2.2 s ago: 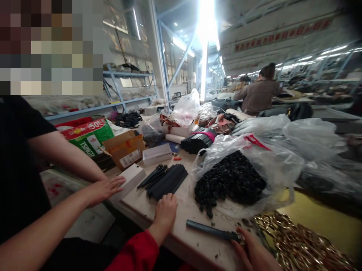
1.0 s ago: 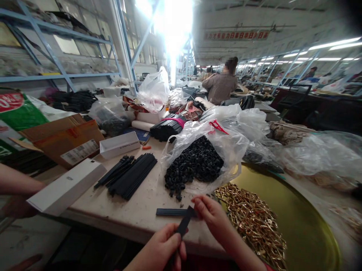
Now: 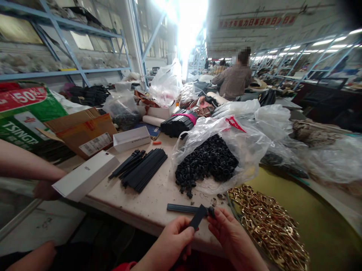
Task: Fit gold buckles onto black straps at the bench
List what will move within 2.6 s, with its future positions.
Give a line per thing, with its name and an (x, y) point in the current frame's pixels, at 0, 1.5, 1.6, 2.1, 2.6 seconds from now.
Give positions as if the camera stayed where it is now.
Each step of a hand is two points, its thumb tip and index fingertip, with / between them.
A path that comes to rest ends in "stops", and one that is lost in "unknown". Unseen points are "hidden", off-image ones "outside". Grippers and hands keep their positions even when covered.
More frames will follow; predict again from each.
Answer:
black strap: (194, 224) (200, 235) (203, 229) (191, 215) (195, 229)
gold buckle: hidden hidden (243, 207) (203, 219) (211, 223)
left hand: (196, 228)/(196, 232) (207, 239)/(201, 248) (208, 234)/(205, 241) (199, 222)/(198, 225) (198, 231)/(198, 244)
right hand: (214, 210)/(214, 213) (245, 201)/(239, 203) (240, 207)/(235, 208) (206, 233)/(205, 210) (211, 225)/(209, 220)

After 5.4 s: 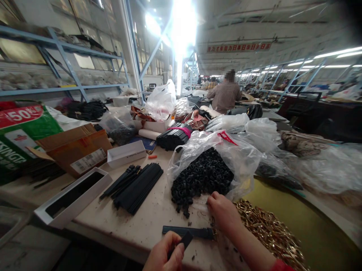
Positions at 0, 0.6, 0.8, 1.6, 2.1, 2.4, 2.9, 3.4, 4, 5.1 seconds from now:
black strap: (182, 243) (187, 249) (190, 256) outside outside outside outside outside outside (189, 235)
gold buckle: hidden hidden hidden hidden hidden outside (199, 270) outside hidden hidden
small black loop: (209, 197) (202, 234) (205, 249) hidden hidden hidden hidden hidden hidden hidden
left hand: (185, 244)/(182, 253) (190, 250)/(189, 257) (192, 258)/(192, 267) outside outside outside outside outside outside (150, 203)/(151, 202)
right hand: (213, 204)/(209, 207) (201, 235)/(206, 240) (206, 247)/(204, 254) (206, 270)/(205, 266) outside outside outside outside/(209, 265) outside (206, 242)/(207, 231)

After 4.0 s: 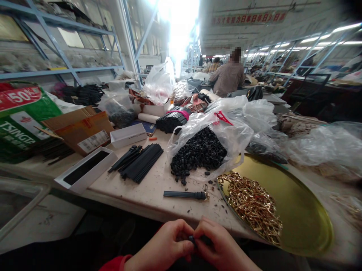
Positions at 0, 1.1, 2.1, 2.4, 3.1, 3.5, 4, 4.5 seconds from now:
black strap: (191, 239) (184, 195) stops
black strap: hidden hidden (182, 202) (183, 201) (166, 198) (184, 214) (187, 214) (194, 211)
small black loop: hidden hidden (206, 173) (203, 171) (198, 199) (195, 204) (191, 209) hidden
left hand: (191, 251)/(196, 241) (151, 174)/(152, 174) (177, 209)/(184, 208) (182, 210)/(188, 205) (172, 205)/(173, 206) (181, 222)/(183, 228) (184, 219)/(186, 230) (189, 214)/(191, 205)
right hand: (198, 241)/(198, 247) (197, 200)/(199, 193) (207, 176)/(206, 174) (204, 174)/(204, 177) (199, 198)/(200, 199) (198, 205)/(197, 200) (196, 209)/(195, 205) (191, 216)/(191, 214)

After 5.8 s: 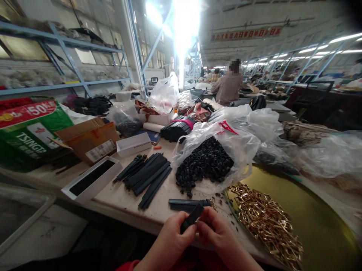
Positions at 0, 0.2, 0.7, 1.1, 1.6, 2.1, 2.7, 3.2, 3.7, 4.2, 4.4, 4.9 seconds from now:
black strap: (191, 219) (187, 213) (195, 225) (200, 230) (201, 241) (200, 240) (196, 226) (185, 207) (193, 233) (194, 238) (192, 235) (198, 241)
gold buckle: hidden (195, 218) (199, 219) (197, 229) (195, 238) (194, 238) (191, 224) (191, 226) (191, 229) (196, 231) (199, 230) hidden
small black loop: hidden hidden hidden hidden hidden hidden hidden (205, 185) (201, 226) hidden hidden hidden
left hand: (196, 227)/(198, 228) (192, 219)/(193, 221) (194, 231)/(198, 241) (199, 240)/(197, 244) (201, 246)/(194, 254) (201, 245)/(193, 249) (196, 233)/(197, 226) (191, 207)/(189, 214) (196, 237)/(201, 233) (195, 238)/(191, 228) (194, 236)/(187, 236) (200, 256)/(207, 241)
right hand: (196, 223)/(195, 222) (196, 232)/(192, 217) (201, 222)/(201, 220) (202, 234)/(201, 231) (202, 245)/(200, 244) (202, 242)/(201, 248) (201, 214)/(201, 224) (204, 188)/(205, 192) (202, 231)/(202, 227) (203, 235)/(199, 234) (201, 241)/(199, 243) (204, 240)/(201, 241)

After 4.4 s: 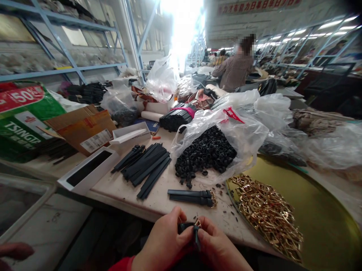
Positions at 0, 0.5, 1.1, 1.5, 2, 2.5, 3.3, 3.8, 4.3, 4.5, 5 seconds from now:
black strap: (190, 228) (197, 235) (200, 251) (200, 255) (199, 246) (204, 216) (191, 199) stops
black strap: hidden hidden hidden hidden hidden hidden (168, 192) (187, 214) (187, 211) (180, 215) (170, 202)
gold buckle: (197, 224) hidden hidden hidden hidden (218, 220) (216, 210) (215, 204) stops
small black loop: hidden hidden hidden hidden hidden hidden hidden (205, 172) (207, 196) (206, 210) (204, 227)
left hand: (192, 228)/(186, 227) (198, 248)/(206, 232) (203, 270)/(211, 248) outside/(212, 250) (200, 251)/(207, 241) (200, 220)/(202, 220) (161, 199)/(169, 189) (191, 222)/(193, 204) (191, 215)/(192, 212) (182, 208)/(184, 197) (179, 205)/(179, 200)
right hand: (199, 233)/(198, 234) (202, 231)/(199, 231) (201, 251)/(201, 253) (201, 255)/(201, 257) (204, 238)/(203, 243) (208, 219)/(208, 209) (208, 198)/(209, 184) (207, 173)/(206, 176) (211, 195)/(211, 198) (210, 206)/(209, 208) (204, 229)/(204, 218)

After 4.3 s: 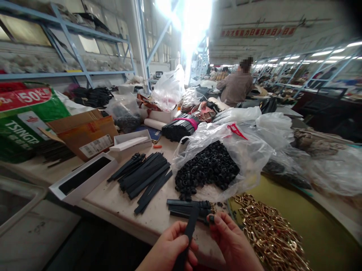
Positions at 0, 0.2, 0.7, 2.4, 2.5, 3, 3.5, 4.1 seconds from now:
black strap: (188, 235) (181, 239) (171, 223) (203, 247) (209, 247) (204, 248) (193, 248) (194, 253)
gold buckle: hidden hidden hidden hidden (242, 210) (216, 244) (204, 255) (208, 246)
small black loop: (211, 219) (210, 235) (207, 257) (206, 244) (211, 246) hidden hidden hidden
left hand: (193, 241)/(194, 236) (184, 232)/(186, 218) (182, 229)/(182, 222) (205, 254)/(204, 233) (207, 256)/(207, 241) (211, 256)/(207, 260) (198, 256)/(196, 261) (199, 256)/outside
right hand: (216, 218)/(215, 221) (214, 232)/(213, 232) (208, 260)/(207, 245) (238, 219)/(238, 221) (245, 211)/(245, 217) (214, 248)/(216, 260) (200, 267)/(204, 249) (210, 252)/(210, 247)

